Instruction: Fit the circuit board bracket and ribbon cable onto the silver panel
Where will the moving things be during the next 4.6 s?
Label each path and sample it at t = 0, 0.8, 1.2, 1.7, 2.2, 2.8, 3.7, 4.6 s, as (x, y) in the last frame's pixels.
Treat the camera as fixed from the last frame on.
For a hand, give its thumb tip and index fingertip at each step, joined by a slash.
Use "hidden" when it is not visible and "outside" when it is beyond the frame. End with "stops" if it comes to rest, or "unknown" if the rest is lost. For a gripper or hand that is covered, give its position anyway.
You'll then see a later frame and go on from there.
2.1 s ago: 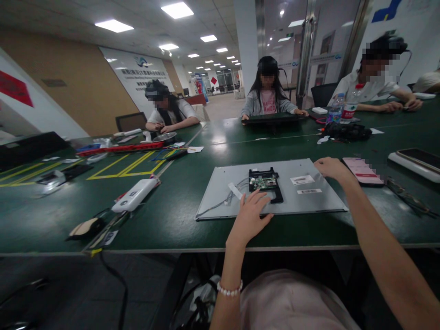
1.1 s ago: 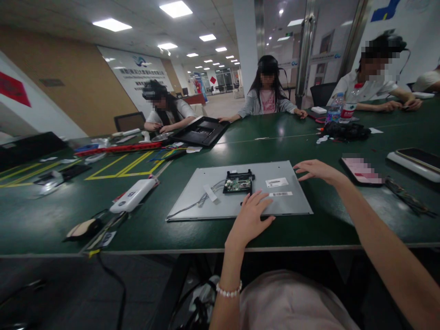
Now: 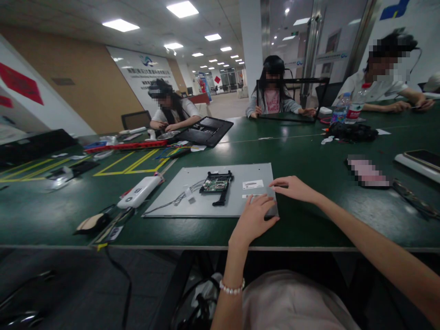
silver metal panel: (217, 192) (209, 192) stops
black circuit board bracket with wires: (216, 185) (209, 185) (209, 182) (208, 180) (201, 171) (204, 173) (197, 174) (197, 174)
white ribbon cable: (197, 185) (191, 185) (209, 159) stops
small white tape piece: (192, 201) (186, 200) (184, 196) (184, 196) (184, 196) (184, 196) (184, 196) hidden
left hand: (277, 219)/(279, 205) (268, 216)/(274, 211) (223, 196)/(222, 190) (211, 196)/(214, 190) (205, 185)/(208, 181) (201, 171)/(203, 171) (190, 163)/(194, 158) (176, 190)/(179, 191)
right hand: (273, 189)/(268, 189) (267, 199)/(258, 197) (266, 214)/(254, 199) stops

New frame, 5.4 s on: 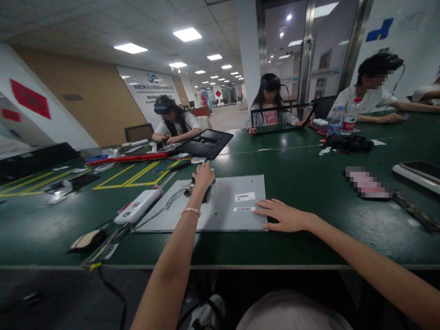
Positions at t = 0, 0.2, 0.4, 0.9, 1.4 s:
left hand: (211, 170)/(210, 162) (237, 171)/(232, 163) (259, 181)/(255, 174) (263, 187)/(261, 182) (261, 190)/(259, 187)

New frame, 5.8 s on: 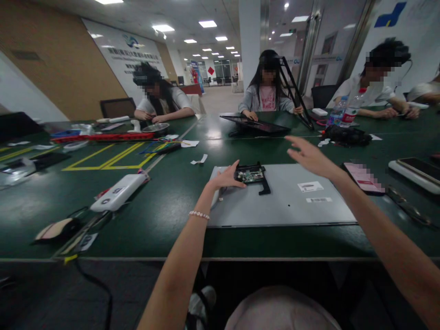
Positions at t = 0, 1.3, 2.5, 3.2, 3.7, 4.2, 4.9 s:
black circuit board bracket with wires: (250, 175) (263, 185) hidden (262, 186) stops
left hand: (246, 187)/(238, 161) (255, 199)/(254, 167) unknown
right hand: (286, 158)/(282, 145) (274, 193)/(269, 166) (292, 162)/(295, 150) (290, 165)/(291, 157) (279, 179)/(276, 165) (277, 180)/(275, 167) (278, 180)/(275, 169)

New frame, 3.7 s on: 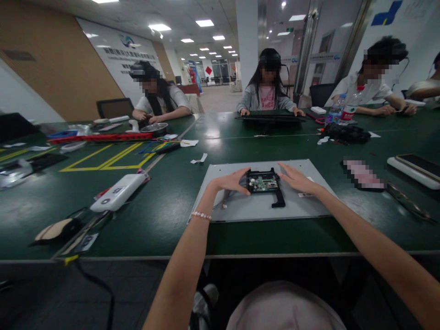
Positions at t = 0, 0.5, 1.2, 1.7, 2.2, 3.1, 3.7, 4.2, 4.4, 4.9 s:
white ribbon cable: (203, 158) (203, 158) (203, 157) (233, 154) (249, 161) (278, 175) (281, 184) (280, 190) (280, 190) (286, 191)
left hand: (249, 195)/(251, 168) (247, 194)/(250, 167) (202, 169)/(204, 163) (230, 159)/(233, 160) (257, 169)/(261, 169) (272, 177)/(281, 170) (271, 191)/(276, 164) (266, 193)/(268, 168) (268, 183)/(278, 174) (280, 192)/(289, 194)
right hand: (279, 175)/(277, 163) (278, 176)/(276, 165) (278, 177)/(275, 166) (278, 177)/(275, 166) (280, 170)/(277, 158) (284, 178)/(279, 175) (288, 182)/(288, 182) (287, 189)/(288, 185) stops

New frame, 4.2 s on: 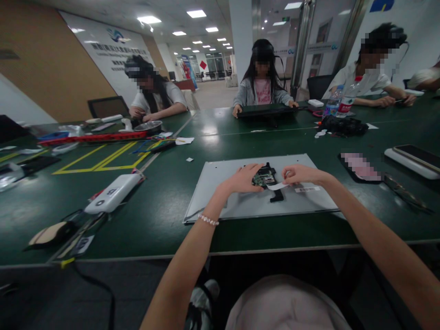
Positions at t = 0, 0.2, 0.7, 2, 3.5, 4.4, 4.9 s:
left hand: (262, 190)/(264, 165) (264, 180)/(273, 170) (276, 188)/(285, 190) (218, 151)/(223, 147) (247, 154)/(254, 149) (246, 167)/(252, 167) (247, 168)/(253, 167)
right hand: (283, 185)/(284, 181) (284, 185)/(284, 181) (285, 188)/(284, 184) (288, 165)/(288, 169) (285, 171)/(283, 175) stops

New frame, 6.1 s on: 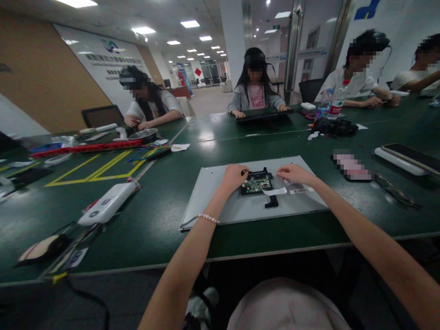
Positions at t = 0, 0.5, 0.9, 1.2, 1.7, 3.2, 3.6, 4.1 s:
silver metal panel: (256, 191) (256, 191) (256, 191) (256, 191) (256, 191) (232, 192) (224, 194) (224, 194)
black circuit board bracket with wires: (256, 183) (256, 184) (256, 184) (256, 184) (256, 184) (232, 186) (228, 186) (228, 186)
white ribbon cable: (274, 192) (274, 192) (274, 192) (274, 192) (274, 192) (246, 194) (236, 195) (236, 195)
left hand: (247, 172)/(250, 172) (246, 171)/(250, 172) (248, 171)/(249, 173) (247, 169)/(249, 171) (232, 175)/(232, 176) (219, 174)/(209, 166) (214, 173)/(205, 165) (225, 164)/(218, 157)
right hand: (279, 174)/(277, 177) (279, 174)/(277, 177) (279, 174)/(277, 177) (284, 169)/(281, 173) (309, 167)/(312, 169) (287, 184)/(283, 174) (287, 213)/(271, 190) (281, 221)/(262, 191)

